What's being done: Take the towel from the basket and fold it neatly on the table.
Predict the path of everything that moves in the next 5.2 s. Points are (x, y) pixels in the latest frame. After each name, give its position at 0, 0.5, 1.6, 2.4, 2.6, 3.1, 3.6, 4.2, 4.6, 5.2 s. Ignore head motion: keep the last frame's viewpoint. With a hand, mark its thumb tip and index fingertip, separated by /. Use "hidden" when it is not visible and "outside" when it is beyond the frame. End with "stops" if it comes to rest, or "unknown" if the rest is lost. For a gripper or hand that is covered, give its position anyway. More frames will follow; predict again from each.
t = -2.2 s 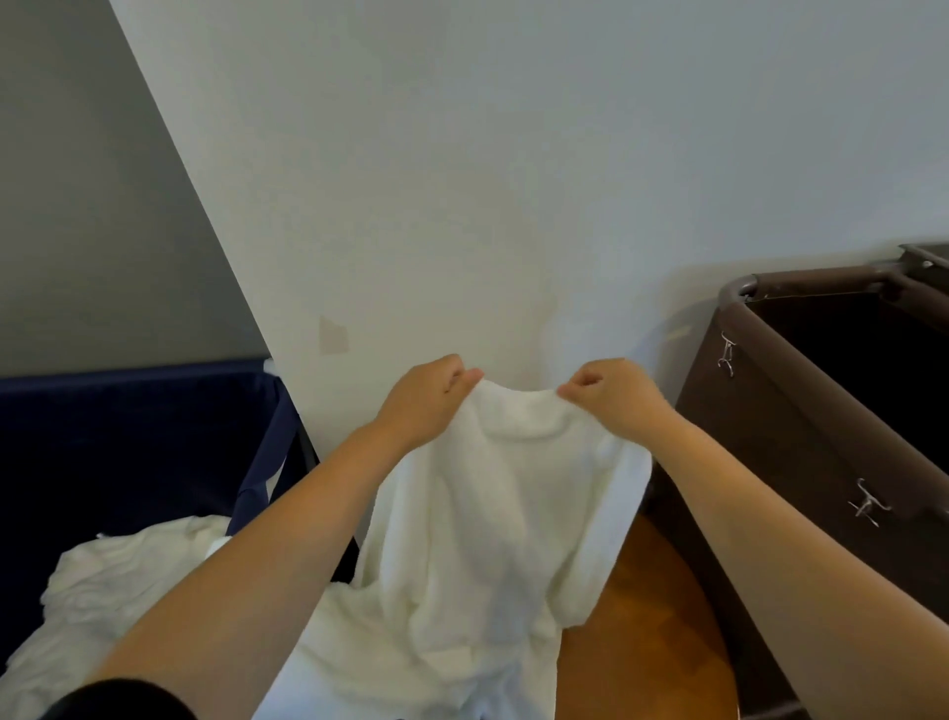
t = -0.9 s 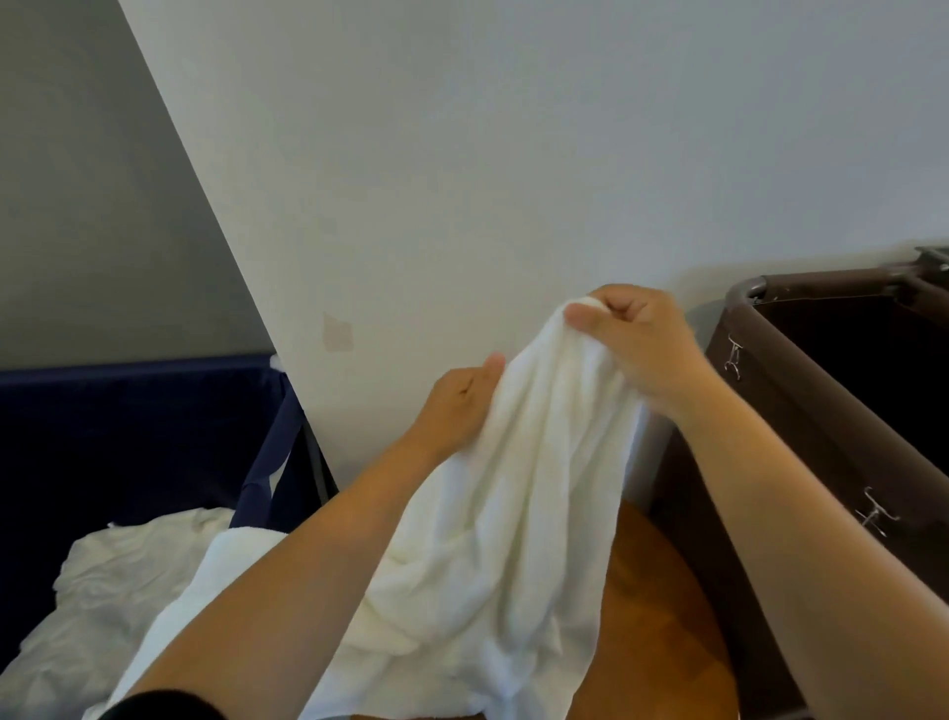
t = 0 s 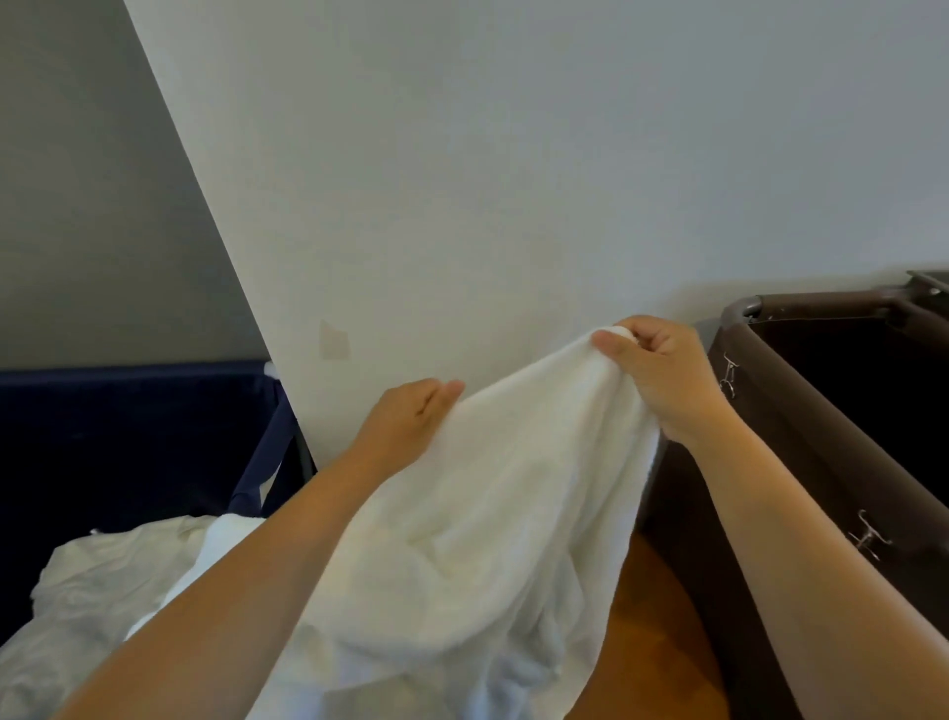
white towel: (474, 549) (517, 553) (554, 569) (524, 590) (510, 609) (519, 607) (501, 646) (495, 656) (488, 633) (472, 602)
left hand: (454, 380)/(426, 415) (543, 415)/(518, 429) (512, 390)/(492, 412) (525, 418)/(503, 442) (557, 407)/(553, 424) (505, 424)/(503, 439) (514, 461)/(509, 477) (515, 502)/(530, 500) (458, 499)/(458, 500) (436, 502)/(432, 496)
right hand: (594, 332)/(606, 358) (627, 342)/(621, 355) (637, 354)/(639, 374) (574, 418)/(570, 384) (541, 421)/(545, 433) (593, 402)/(592, 385) (531, 489)/(524, 489) (503, 489)/(518, 506) (516, 534)/(519, 554) (480, 510)/(471, 513)

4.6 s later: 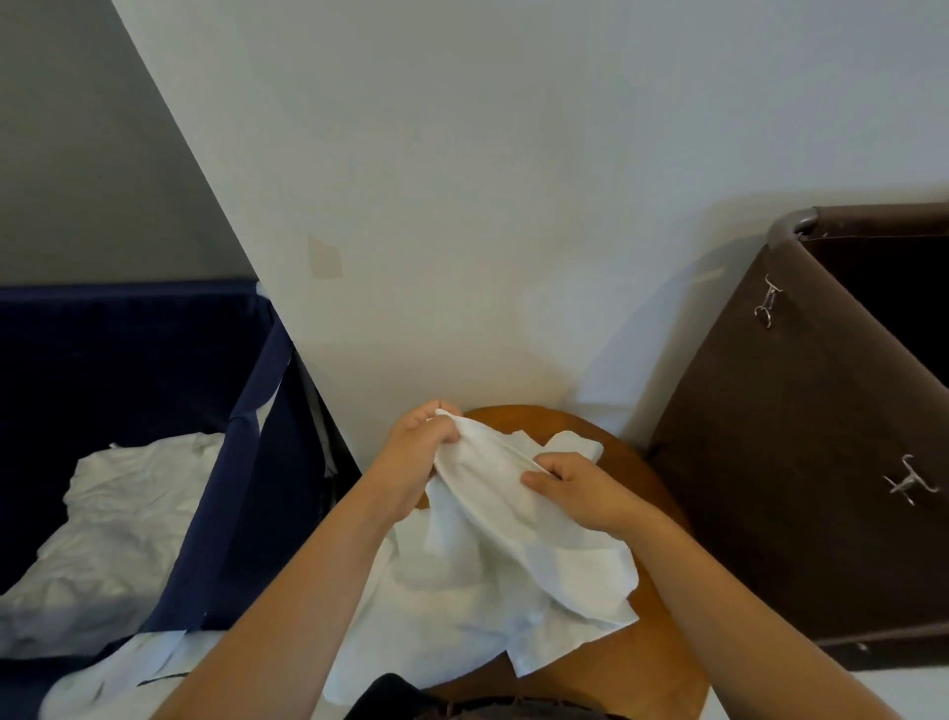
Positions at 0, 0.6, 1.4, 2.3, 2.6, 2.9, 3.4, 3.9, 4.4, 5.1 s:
white towel: (486, 564) (470, 535) (460, 528) (479, 382) (539, 253) (570, 231) (552, 249) (500, 336) (483, 510) (469, 512)
left hand: (457, 433)/(457, 435) (432, 437)/(428, 430) (409, 422)/(400, 409) (359, 181)/(364, 179) outside outside outside (344, 59)/(346, 21) (500, 355)/(511, 359) (466, 331)/(446, 343)
right hand: (519, 468)/(521, 486) (482, 442)/(472, 444) (476, 432)/(464, 427) (588, 183)/(589, 202) outside outside outside (561, 91)/(569, 48) (498, 336)/(498, 345) (490, 417)/(506, 459)

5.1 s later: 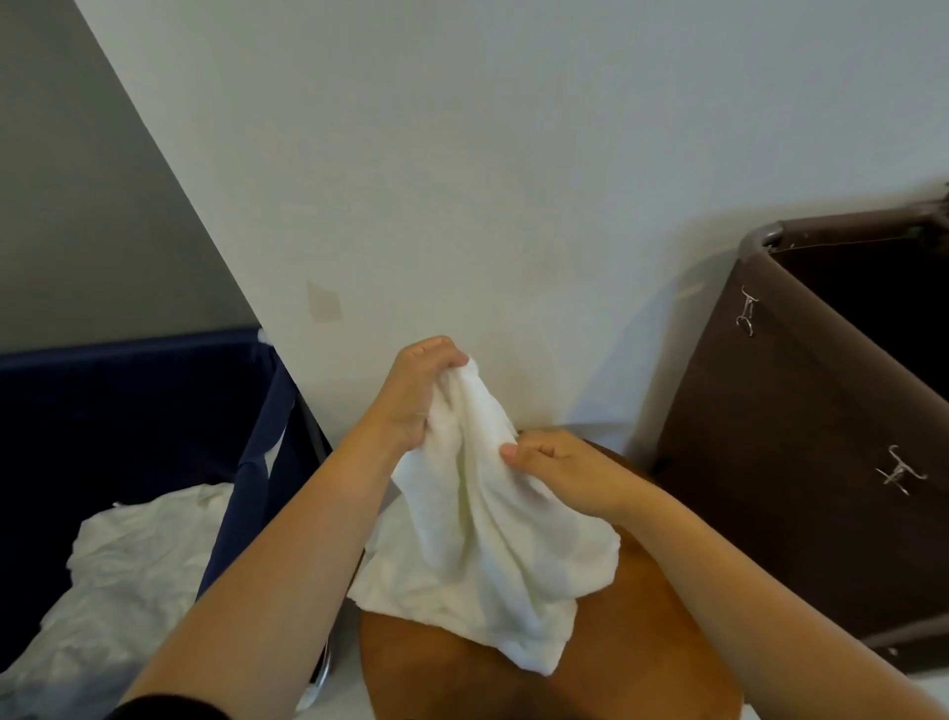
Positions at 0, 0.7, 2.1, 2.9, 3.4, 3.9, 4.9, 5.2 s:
white towel: (482, 534) (485, 509) (504, 425) (488, 461) (475, 467) (467, 409) (485, 282) (482, 394)
left hand: (465, 360)/(448, 372) (478, 347)/(437, 344) (523, 187)/(517, 216) (454, 218)/(411, 233) (441, 221)/(428, 243) (412, 192)/(379, 199) outside/(308, 12) (410, 247)/(394, 229)
right hand: (495, 440)/(513, 480) (520, 376)/(540, 405) (490, 148)/(517, 170) (518, 326)/(543, 324) (514, 358)/(536, 409) (573, 283)/(631, 294) outside (565, 228)/(577, 191)

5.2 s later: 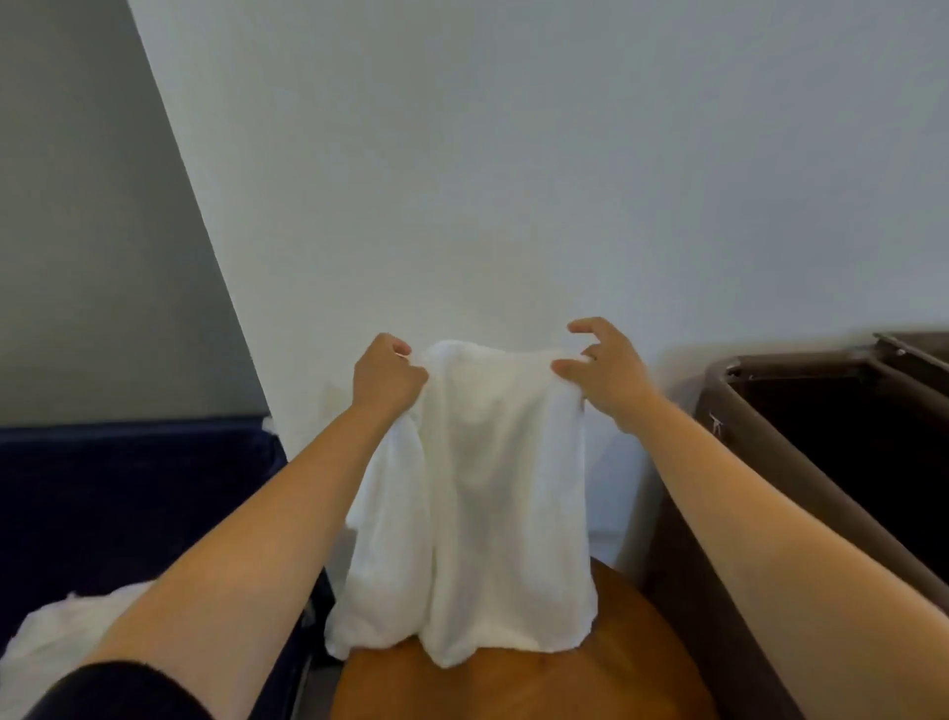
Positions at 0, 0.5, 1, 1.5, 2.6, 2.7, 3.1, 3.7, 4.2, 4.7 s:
white towel: (474, 505) (453, 628) (464, 635) (497, 679) (499, 680) (500, 672) (502, 609) (476, 419) (473, 403) (490, 390)
left hand: (421, 369)/(408, 353) (474, 627)/(479, 623) (538, 672)/(542, 680) (557, 626)/(548, 618) (526, 596)/(526, 593) (515, 573)/(514, 576) (452, 476)/(449, 485) (262, 211)/(286, 199) (253, 239)/(291, 270) (343, 240)/(254, 182)
right hand: (551, 363)/(561, 335) (492, 628)/(486, 644) (524, 670)/(528, 683) outside outside outside (674, 621)/(667, 623) (660, 215)/(652, 222) (666, 154)/(661, 164) (686, 164)/(668, 169)

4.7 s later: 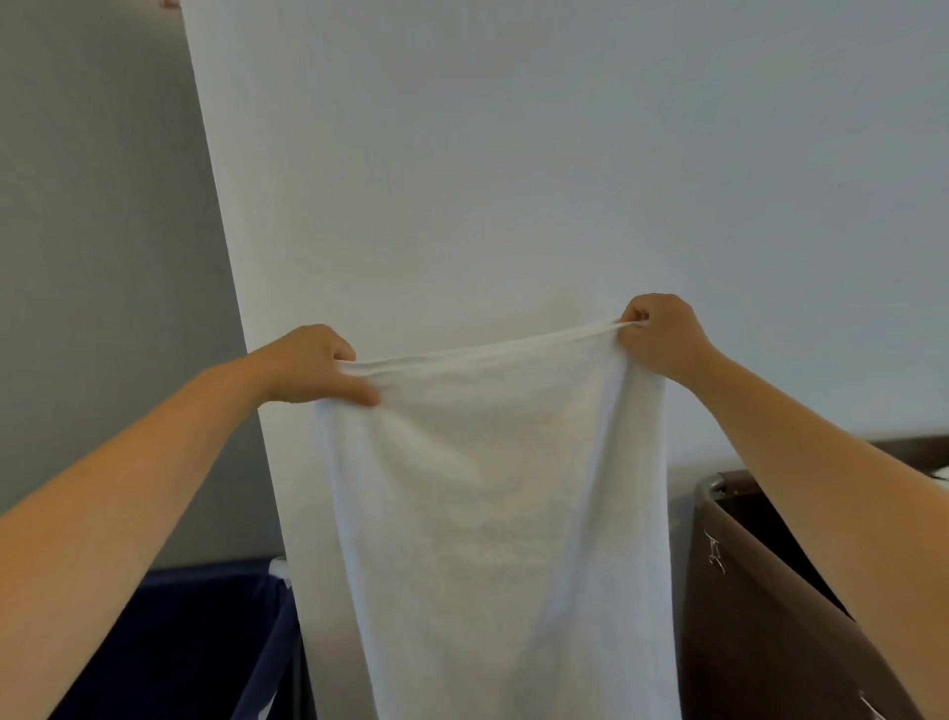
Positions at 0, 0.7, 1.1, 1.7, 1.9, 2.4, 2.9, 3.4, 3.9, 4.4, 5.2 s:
white towel: (504, 520) (460, 444) (519, 637) outside outside outside outside outside outside outside outside
left hand: (384, 403)/(323, 369) (366, 309)/(361, 294) (365, 460)/(359, 465) outside outside outside outside outside outside (402, 703)/(394, 659) outside
right hand: (636, 332)/(623, 335) (614, 295)/(609, 299) (687, 442)/(681, 450) outside outside outside outside outside outside (413, 714)/(415, 667) outside

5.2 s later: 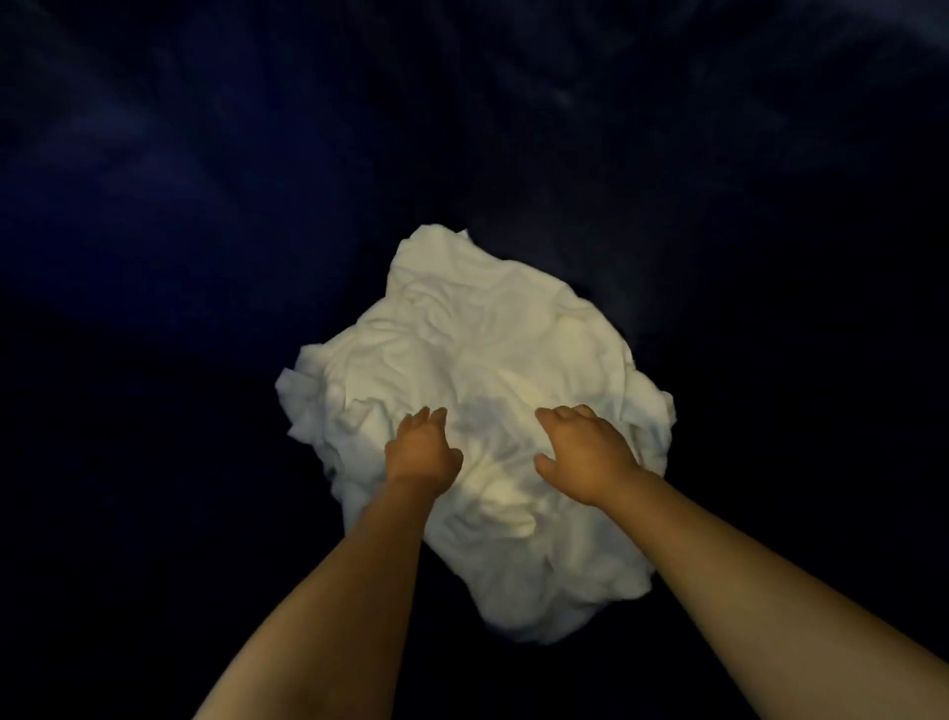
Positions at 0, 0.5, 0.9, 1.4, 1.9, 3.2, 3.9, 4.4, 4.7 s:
white towel: (519, 401) (519, 401) (519, 401) (533, 415) (705, 487) hidden hidden outside outside
left hand: (455, 444)/(437, 399) (439, 406)/(405, 368) (435, 390)/(427, 382) (536, 376)/(533, 368) (823, 516)/(772, 367) unknown
right hand: (533, 446)/(537, 410) (481, 424)/(480, 394) (495, 436)/(495, 405) (518, 406)/(529, 334) (889, 343)/(900, 326) unknown

